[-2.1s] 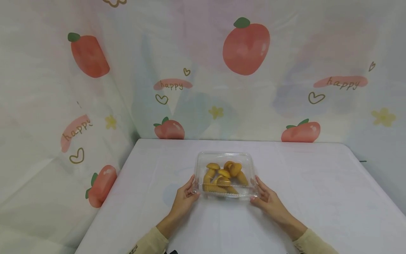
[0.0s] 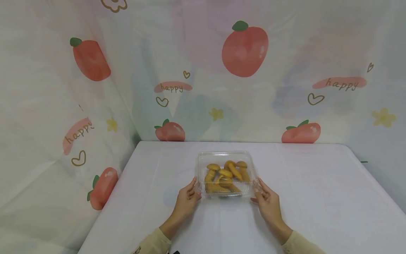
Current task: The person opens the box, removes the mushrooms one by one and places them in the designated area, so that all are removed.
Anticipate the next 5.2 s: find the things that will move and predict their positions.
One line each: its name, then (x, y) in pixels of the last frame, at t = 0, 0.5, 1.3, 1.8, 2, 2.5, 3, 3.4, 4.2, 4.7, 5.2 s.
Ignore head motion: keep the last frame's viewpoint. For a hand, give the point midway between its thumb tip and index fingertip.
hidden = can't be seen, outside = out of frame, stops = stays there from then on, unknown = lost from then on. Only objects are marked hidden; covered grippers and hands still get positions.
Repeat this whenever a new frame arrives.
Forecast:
clear plastic clamshell box: (226, 175) (227, 176) (225, 181) (225, 186) stops
left hand: (205, 184) (205, 181) (203, 185) (202, 188) (200, 186) (193, 174) (197, 162) (201, 160) (205, 170) (206, 177) (205, 180)
right hand: (263, 183) (263, 184) (261, 188) (263, 193) (264, 191) (269, 183) (267, 173) (262, 167) (256, 168) (253, 173) (252, 177)

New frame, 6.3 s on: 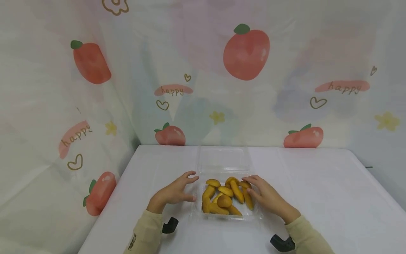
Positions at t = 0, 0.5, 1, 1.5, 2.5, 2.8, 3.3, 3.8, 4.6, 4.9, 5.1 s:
yellow mushroom: (247, 194) (247, 196) (247, 197) (247, 197) (249, 187) (254, 183) (253, 189) (254, 183) (262, 173) (267, 169) (270, 169)
right hand: (251, 184) (251, 186) (250, 186) (250, 187) (255, 178) (258, 173) (255, 176) (257, 172) (262, 168) (268, 164) (271, 162)

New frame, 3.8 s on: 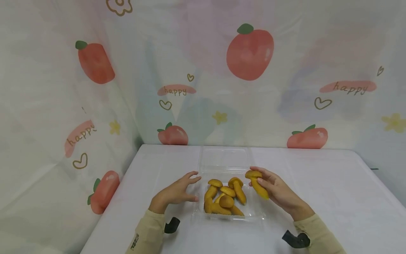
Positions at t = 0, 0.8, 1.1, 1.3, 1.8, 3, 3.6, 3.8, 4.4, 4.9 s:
yellow mushroom: (257, 184) (265, 174) (270, 170) (273, 170) (280, 175) (274, 169) (272, 173) (272, 177) (271, 183) (269, 184)
right hand: (260, 173) (265, 169) (270, 164) (273, 163) (284, 165) (278, 163) (276, 168) (276, 172) (276, 178) (274, 181)

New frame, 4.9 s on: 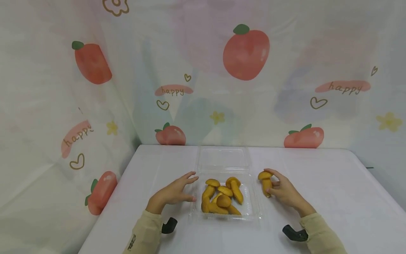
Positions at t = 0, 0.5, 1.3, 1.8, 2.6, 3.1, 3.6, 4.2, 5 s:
right hand: (271, 180) (270, 179) (270, 178) (270, 178) (275, 170) (266, 169) (255, 174) (246, 182) (240, 191)

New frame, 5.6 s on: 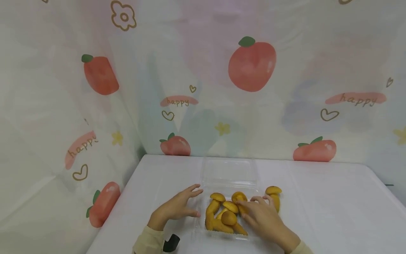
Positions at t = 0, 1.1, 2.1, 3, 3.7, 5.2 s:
yellow mushroom: (241, 203) (252, 190) (278, 179) (295, 186) (296, 197) (291, 202)
right hand: (246, 207) (261, 191) (283, 177) (300, 181) (301, 192) (297, 195)

